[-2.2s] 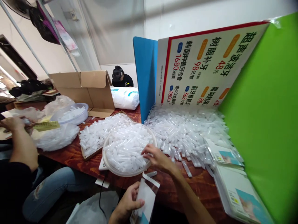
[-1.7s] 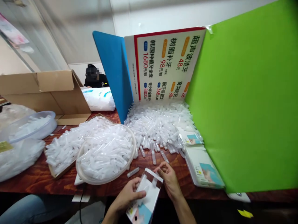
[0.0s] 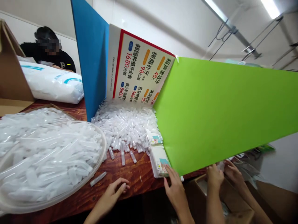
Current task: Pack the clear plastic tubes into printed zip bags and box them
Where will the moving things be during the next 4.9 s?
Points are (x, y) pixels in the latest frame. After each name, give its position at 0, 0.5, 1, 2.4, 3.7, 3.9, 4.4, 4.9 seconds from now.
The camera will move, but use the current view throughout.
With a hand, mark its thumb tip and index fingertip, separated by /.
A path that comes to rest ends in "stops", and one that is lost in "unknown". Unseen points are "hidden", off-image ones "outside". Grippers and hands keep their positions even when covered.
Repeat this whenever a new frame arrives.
printed zip bag: (161, 160) (163, 163) (121, 172) (118, 200) (90, 209) (86, 217) (97, 220) (119, 209)
clear plastic tube: hidden hidden hidden hidden hidden (68, 172) (113, 178) hidden
left hand: (126, 183)/(129, 184) (145, 199)/(148, 201) (120, 171)/(120, 176) (115, 195)/(118, 198) (83, 213)/(97, 200) outside/(93, 197) (100, 216)/(107, 193) (120, 181)/(123, 187)
right hand: (168, 176)/(166, 169) (168, 180)/(164, 176) (132, 175)/(129, 171) (125, 175)/(127, 175) (86, 166)/(88, 167) (66, 179)/(63, 174) (115, 172)/(118, 168) (130, 177)/(130, 178)

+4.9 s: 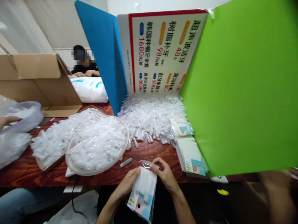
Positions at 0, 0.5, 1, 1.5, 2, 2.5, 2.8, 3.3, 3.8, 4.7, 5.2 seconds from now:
printed zip bag: (143, 192) (168, 194) hidden hidden hidden hidden hidden hidden hidden hidden hidden
printed zip bag: (192, 156) (192, 156) (192, 156) (192, 156) (120, 190) (125, 195) (127, 197) (115, 207) (114, 199) (114, 196) (108, 196)
clear plastic tube: (126, 162) (126, 162) (126, 162) (126, 162) (127, 162) (138, 170) (135, 177) hidden hidden hidden hidden
left hand: (142, 168)/(147, 174) (155, 167)/(158, 172) (145, 167)/(148, 170) (143, 170)/(149, 173) (118, 187)/(123, 185) (124, 189)/(129, 190) (127, 188)/(134, 190) (120, 192)/(120, 193) (113, 174)/(117, 181) (117, 190)/(122, 178) (111, 194)/(117, 176)
right hand: (152, 166)/(153, 167) (181, 178)/(183, 181) (276, 201)/(278, 204) (207, 176)/(204, 169) (132, 164)/(128, 158) (140, 166)/(138, 163) (136, 173)/(139, 171) (117, 176)/(119, 173) (125, 158)/(118, 158) (124, 167)/(125, 164) (115, 173)/(115, 183)

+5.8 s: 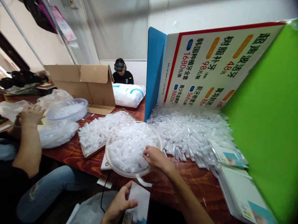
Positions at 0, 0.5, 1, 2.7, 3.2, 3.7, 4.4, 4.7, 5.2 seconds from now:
printed zip bag: (137, 205) (141, 209) (156, 213) outside hidden hidden hidden hidden hidden
printed zip bag: (245, 197) (245, 197) (245, 197) (245, 197) (245, 197) (246, 198) (176, 187) (167, 182) (174, 185)
clear plastic tube: hidden (142, 160) (173, 175) hidden hidden hidden hidden hidden hidden
clear plastic tube: hidden hidden hidden hidden hidden hidden hidden (201, 160) (186, 167)
left hand: (138, 203)/(142, 185) (140, 199)/(140, 183) (165, 215)/(156, 182) (172, 214)/(173, 204) unknown
right hand: (144, 156)/(145, 157) (143, 162)/(143, 160) (176, 172)/(172, 168) outside unknown

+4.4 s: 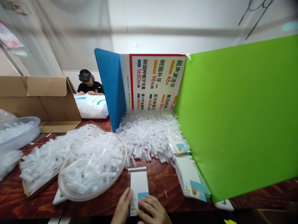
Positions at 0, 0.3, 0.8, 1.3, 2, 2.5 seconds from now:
printed zip bag: (139, 190) (133, 189) (137, 189) (135, 196) (134, 193) (127, 202)
clear plastic tube: hidden (161, 158) (148, 167) (138, 180) hidden hidden
clear plastic tube: hidden hidden (160, 153) (160, 153) (155, 159) hidden
left hand: (131, 190)/(136, 191) (130, 185)/(130, 193) (133, 182)/(132, 193) (132, 186)/(132, 198) (134, 191)/(134, 186) (126, 209)/(127, 196)
right hand: (143, 219)/(139, 210) (161, 156)/(158, 156) (151, 164)/(151, 161) (140, 177)/(142, 176) (155, 160)/(156, 153) (133, 174)/(134, 180)

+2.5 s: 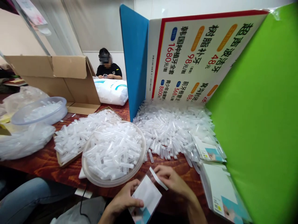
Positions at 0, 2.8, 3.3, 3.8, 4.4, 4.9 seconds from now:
printed zip bag: (224, 192) hidden hidden (140, 184) (140, 193) (144, 206)

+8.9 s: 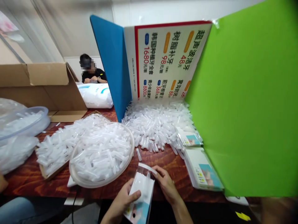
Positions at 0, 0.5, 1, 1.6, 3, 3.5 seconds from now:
printed zip bag: (140, 197) (145, 191) hidden hidden hidden hidden
printed zip bag: (203, 169) (203, 169) (203, 169) (204, 169) (125, 195) (126, 195)
clear plastic tube: (139, 154) (139, 154) (139, 154) (139, 154) (137, 152) (137, 162)
left hand: (141, 187)/(143, 182) (143, 182)/(145, 185) (146, 180)/(147, 175) (145, 182)/(149, 179) (122, 192)/(120, 197) (123, 189)/(119, 195)
right hand: (152, 168)/(150, 173) (152, 180)/(148, 184) unknown

